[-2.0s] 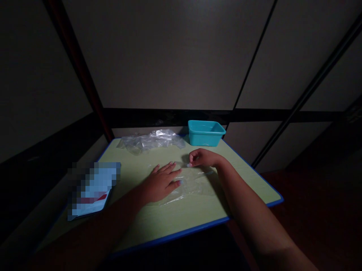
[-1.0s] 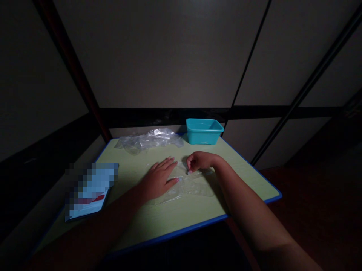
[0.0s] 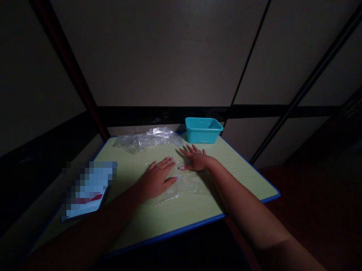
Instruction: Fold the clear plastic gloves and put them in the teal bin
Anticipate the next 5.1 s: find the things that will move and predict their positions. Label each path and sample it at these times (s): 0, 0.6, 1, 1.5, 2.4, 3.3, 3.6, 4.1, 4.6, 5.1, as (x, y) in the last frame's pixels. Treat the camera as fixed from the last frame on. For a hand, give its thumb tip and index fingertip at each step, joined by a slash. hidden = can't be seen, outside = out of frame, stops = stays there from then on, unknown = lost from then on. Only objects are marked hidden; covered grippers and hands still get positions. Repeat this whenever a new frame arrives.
left hand: (177, 179)/(177, 164) (178, 186)/(180, 167) stops
right hand: (180, 171)/(179, 149) (190, 152)/(192, 146) (187, 156)/(188, 149) (183, 165)/(185, 145) (183, 174)/(182, 150) unknown

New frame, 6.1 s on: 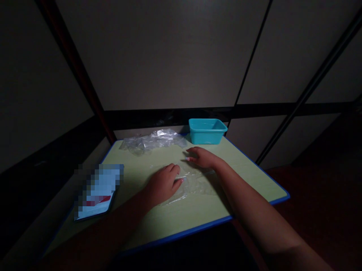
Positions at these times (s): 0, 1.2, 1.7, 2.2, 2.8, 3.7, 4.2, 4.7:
left hand: (181, 180)/(180, 176) (160, 151)/(165, 165) (153, 150)/(157, 168) (153, 150)/(166, 165) (168, 157)/(167, 156) (187, 192)/(187, 171) (164, 161)/(159, 159) (179, 190)/(181, 166)
right hand: (187, 160)/(187, 150) (186, 162)/(186, 154) (186, 161)/(186, 150) (186, 161)/(186, 151) (189, 154)/(188, 148) (191, 149)/(192, 146) (192, 153)/(193, 149) (194, 157)/(197, 154)

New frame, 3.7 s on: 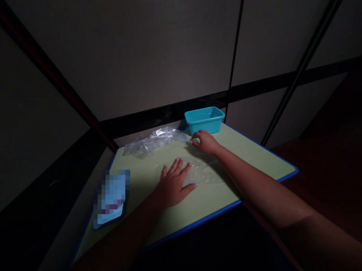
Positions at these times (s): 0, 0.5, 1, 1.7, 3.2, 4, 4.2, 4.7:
clear plastic glove: (192, 171) (188, 172) (189, 171) (186, 174) (182, 180) (183, 180) (183, 180) (182, 176)
left hand: (194, 185)/(191, 165) (167, 159)/(162, 158) (187, 184)/(184, 161) (159, 148)/(167, 152) (174, 153)/(183, 170) (178, 156)/(187, 172) stops
right hand: (191, 142)/(192, 139) (194, 146)/(194, 142) (196, 149)/(199, 146) (184, 158)/(183, 153) (204, 212)/(188, 202) (202, 209)/(189, 201) (201, 208)/(192, 202) (195, 202)/(183, 195)

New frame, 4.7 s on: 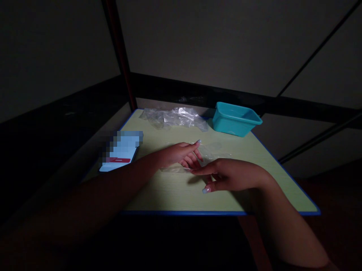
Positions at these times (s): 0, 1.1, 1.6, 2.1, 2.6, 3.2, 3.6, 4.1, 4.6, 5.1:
left hand: (201, 141)/(201, 160) (199, 138)/(200, 159) (197, 133)/(200, 155) (199, 138)/(199, 150) (196, 165)/(191, 157) (192, 157)/(184, 159) (195, 153)/(185, 157) (196, 155)/(185, 158) (196, 149)/(194, 147) (195, 178)/(202, 148)
right hand: (207, 194)/(192, 181) (199, 181)/(190, 171) (194, 176)/(188, 171) (197, 174)/(196, 177) (200, 167)/(199, 167) (197, 165)/(198, 162) (201, 181)/(199, 170) (208, 152)/(207, 152) unknown

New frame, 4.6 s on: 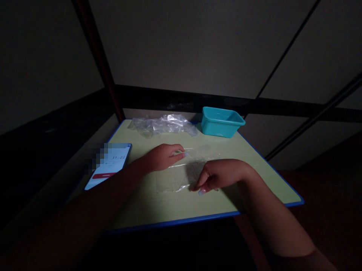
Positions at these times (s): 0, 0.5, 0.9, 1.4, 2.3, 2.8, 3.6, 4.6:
left hand: (185, 155)/(185, 153) (188, 184)/(192, 153) (189, 178)/(190, 151) (183, 193)/(189, 153) (179, 157)/(176, 145) unknown

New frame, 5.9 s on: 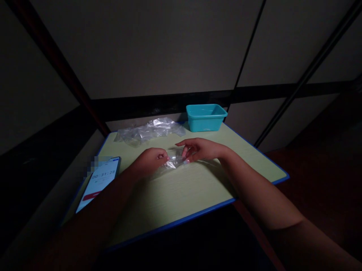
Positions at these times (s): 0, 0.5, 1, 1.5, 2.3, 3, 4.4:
clear plastic glove: (176, 160) (173, 161) (175, 166) (174, 161) (169, 163) (169, 163) (177, 159)
left hand: (169, 159)/(167, 164) (167, 157)/(165, 162) (166, 145)/(166, 155) (170, 149)/(164, 160) (160, 146)/(161, 153) (143, 130)/(154, 145) unknown
right hand: (186, 164)/(174, 150) (182, 158)/(181, 159) (190, 163)/(187, 165) (186, 155)/(184, 157) (178, 154)/(178, 156) stops

